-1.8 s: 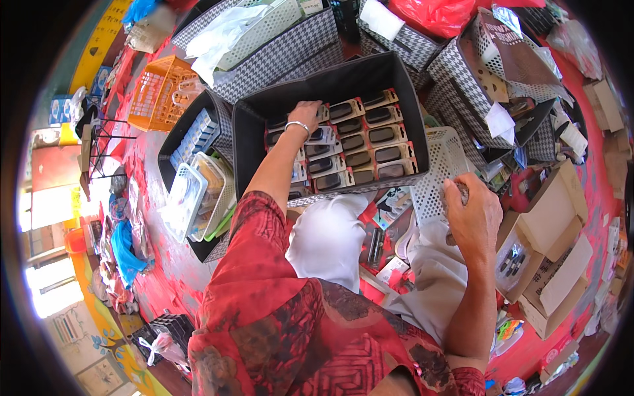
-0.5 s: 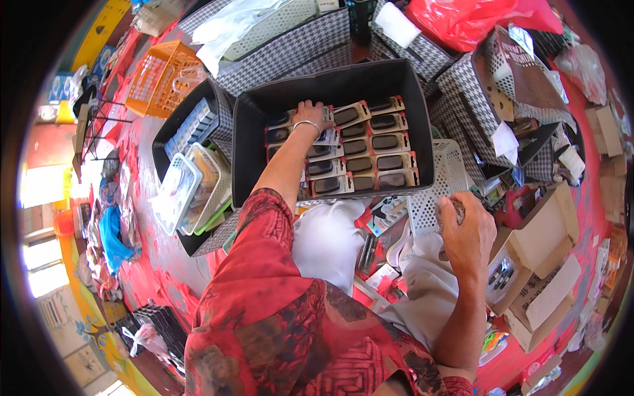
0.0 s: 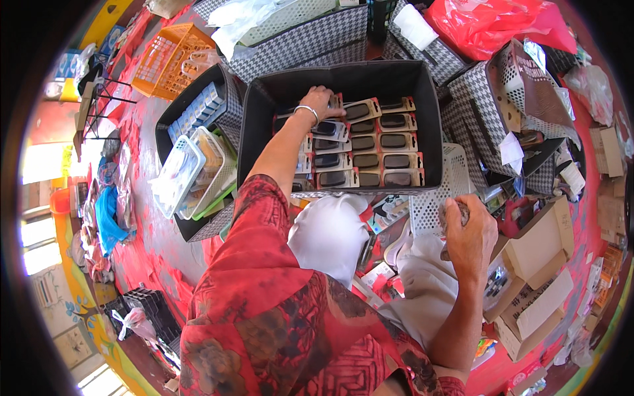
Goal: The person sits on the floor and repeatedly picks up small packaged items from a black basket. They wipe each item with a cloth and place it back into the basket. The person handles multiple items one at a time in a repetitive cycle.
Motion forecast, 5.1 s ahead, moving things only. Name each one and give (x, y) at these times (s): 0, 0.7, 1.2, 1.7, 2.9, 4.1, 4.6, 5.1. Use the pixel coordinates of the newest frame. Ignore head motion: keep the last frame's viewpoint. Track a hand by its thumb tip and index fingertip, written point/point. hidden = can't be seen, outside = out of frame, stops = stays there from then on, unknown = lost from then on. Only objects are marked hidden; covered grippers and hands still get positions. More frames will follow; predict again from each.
grey-brown wiping cloth: (460, 216) (440, 225) (443, 228) (456, 228) (457, 227) (460, 230) stops
cream blister pack with dark pad: (332, 102) (457, 176) (472, 180) (485, 179) (491, 181) (494, 184) stops
bluish-white blister pack with dark pad: (329, 130) (329, 130) (329, 130) (336, 131) (295, 124) (288, 125) stops
white blister pack with black pad: (361, 110) (361, 110) (361, 110) (361, 110) (361, 110) (332, 84) (352, 110) (357, 112)
left hand: (343, 114)/(330, 96) (479, 168)/(449, 160) (483, 175)/(460, 162) (333, 145)/(331, 122) (290, 132)/(284, 118) (325, 99)/(324, 79) (338, 119)/(344, 102) (343, 121)/(350, 106)
right hand: (452, 203)/(460, 204) (443, 199)/(452, 193) (456, 201)/(458, 201) (484, 195)/(474, 194) (488, 196)/(477, 191) (488, 202)/(479, 199) (488, 205)/(481, 203) (491, 205)/(484, 198)

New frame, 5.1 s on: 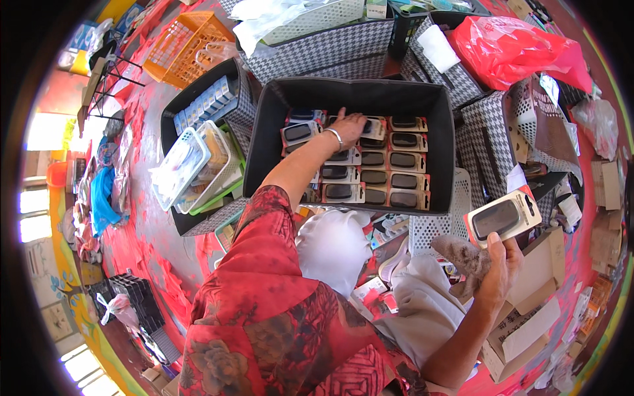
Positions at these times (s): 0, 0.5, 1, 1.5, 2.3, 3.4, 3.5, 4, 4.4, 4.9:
bluish-white blister pack with dark pad: (300, 132) (300, 132) (300, 132) (300, 132) (300, 132) (327, 116) (333, 120) (378, 129) (367, 126) (300, 170)
white blister pack with black pad: (369, 127) (344, 120) stops
left hand: (354, 133)/(363, 119) (329, 122)/(335, 113) (334, 120)/(332, 115) (331, 122)/(331, 114) (340, 136)/(346, 126) (329, 129)/(310, 121) (335, 132)/(315, 124) (389, 137)/(366, 129) (366, 137)/(350, 122) (288, 175)/(295, 157)

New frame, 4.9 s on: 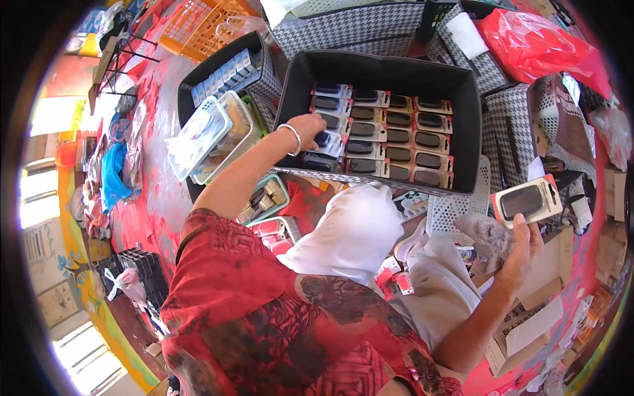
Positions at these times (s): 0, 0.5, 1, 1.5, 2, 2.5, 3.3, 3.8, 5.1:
grey-brown wiping cloth: (485, 238) (499, 248) (494, 247) (492, 247) (446, 231) (446, 239) (472, 233) (470, 235) (548, 263)
cream blister pack with dark pad: (526, 201) (540, 216) (534, 213) (533, 213) (481, 177) (454, 136) (360, 169) (356, 171) hidden
bluish-white blister pack with dark pad: (326, 142) (321, 153) (325, 155) (320, 165) (320, 146) stops
left hand: (312, 147)/(320, 129) (308, 162)/(313, 143) (310, 168)/(319, 152) (303, 175)/(306, 158) (419, 150)/(416, 129) (446, 156)/(434, 129) (350, 174)/(357, 151) (344, 171)/(350, 158) (474, 198)/(475, 189)
right hand: (521, 218)/(516, 210) (534, 233)/(532, 230) (529, 233)/(527, 226) (527, 231)/(522, 223) (470, 197)/(460, 194) (474, 209)/(470, 197) (499, 209)/(492, 205) (499, 210)/(492, 206) (566, 281)/(567, 269)

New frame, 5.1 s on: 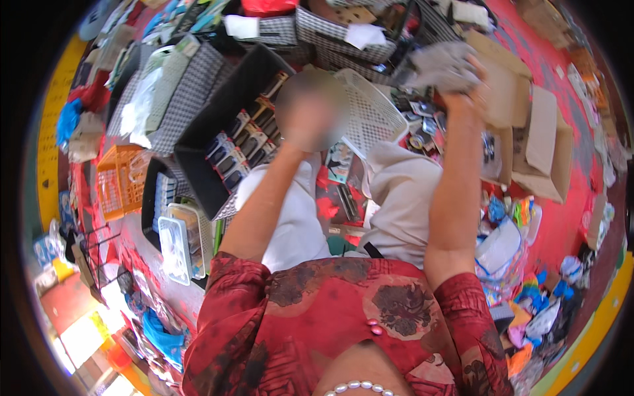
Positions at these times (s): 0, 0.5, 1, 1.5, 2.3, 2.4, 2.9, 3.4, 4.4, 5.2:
grey-brown wiping cloth: (440, 67) (451, 239) (429, 252) (423, 206) (426, 229) (418, 226) (425, 224) (403, 188) (401, 205) (403, 188)
blister pack with pink pad: hidden hidden hidden hidden (418, 207) (403, 211) (410, 210) (402, 164) (399, 177) (403, 150)
left hand: (328, 105)/(329, 99) (334, 130)/(336, 115) (233, 123)/(237, 112) (324, 105)/(324, 96) (343, 112)/(347, 106) (343, 113)/(346, 108) (343, 115)/(346, 110) (344, 114)/(346, 108) (341, 115)/(343, 110) (347, 121)/(349, 117)
right hand: (474, 57)/(463, 50) (461, 224)/(455, 224) (433, 243)/(433, 243) (424, 192)/(439, 201) (430, 217)/(427, 214) (421, 216)/(419, 213) (424, 212)/(422, 209) (410, 175)/(410, 176) (408, 188)/(407, 184) (419, 182)/(418, 165)

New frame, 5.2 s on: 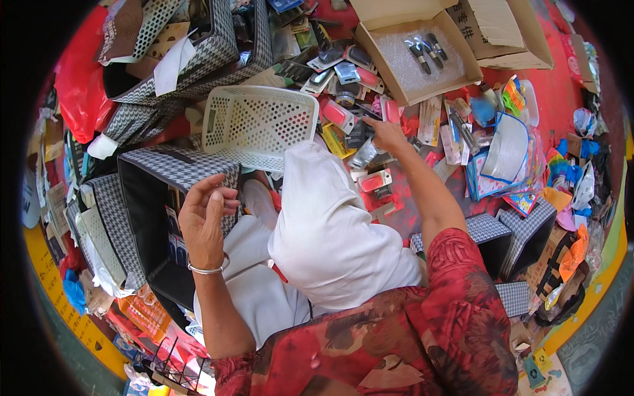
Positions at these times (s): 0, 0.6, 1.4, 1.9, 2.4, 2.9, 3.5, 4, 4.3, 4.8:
grey-brown wiping cloth: (365, 154) (371, 145) (157, 147) (189, 172) (170, 86) (277, 12) (167, 69) (120, 199) (118, 180) (171, 85)
blister pack with pink pad: (390, 110) (390, 110) (193, 100) (181, 101) (244, 20) (249, 5) (219, 82) (165, 109) (193, 113) (205, 109)
cream blister pack with grey pad: hidden hidden hidden hidden hidden hidden (129, 156) (124, 180) (125, 174) (126, 180)
left hand: (218, 189)/(221, 175) (209, 186)/(213, 172) (116, 195)/(142, 128) (114, 188)/(124, 136) (203, 106)/(188, 80) (163, 83)/(175, 71) (126, 157)/(151, 122) (125, 167)/(139, 146) (121, 171)/(141, 141) (129, 179)/(151, 137)
right hand: (378, 137)/(365, 119) (380, 132)/(377, 128) (175, 187)/(162, 193) (148, 145)/(161, 127) (154, 93)/(170, 62) outside (120, 12)/(134, 20) (132, 214)/(133, 207) (88, 153)/(90, 145) (139, 56)/(150, 42)

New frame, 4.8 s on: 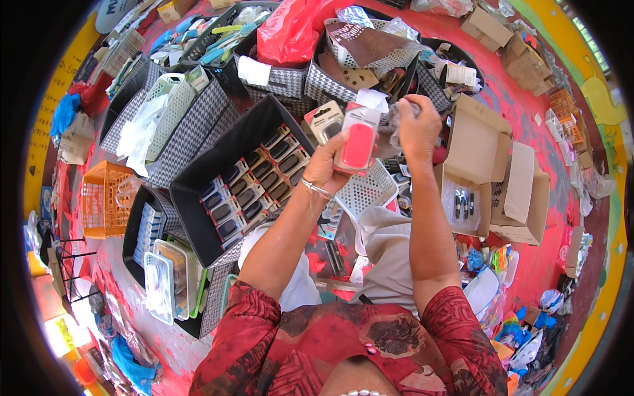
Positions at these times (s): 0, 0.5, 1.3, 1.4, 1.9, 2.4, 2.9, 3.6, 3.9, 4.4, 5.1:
grey-brown wiping cloth: (398, 127) (383, 145) (355, 125) (356, 121) (360, 98) (378, 144) (377, 157) (388, 159) (386, 158) (399, 122) (396, 128)
blister pack with pink pad: (358, 141) (359, 134) (340, 113) (332, 116) (336, 102) (330, 116) (353, 136) (364, 152) (364, 147) (363, 147) (339, 128)
cream blister pack with grey pad: (328, 125) (325, 122) (319, 128) (314, 129) (324, 133) (307, 126) (329, 134) (336, 141) (343, 146) (340, 135) (313, 128)
left hand: (347, 132)/(363, 129) (338, 124)/(349, 124) (312, 116)/(329, 115) (304, 114)/(321, 112) (315, 119)/(333, 117) (292, 114)/(315, 114) (318, 118)/(346, 127) (345, 150)/(353, 136) (351, 141)/(362, 141) (346, 143)/(355, 138) (321, 132)/(331, 122)
right hand: (406, 101)/(410, 100) (375, 111)/(371, 114) (349, 121)/(359, 116) (347, 131)/(354, 132) (343, 118)/(345, 110) (400, 104)/(388, 114) (367, 121)/(365, 114) (367, 120)/(379, 128) (371, 115)/(377, 126) (411, 91)/(403, 98) (417, 101)/(407, 106)

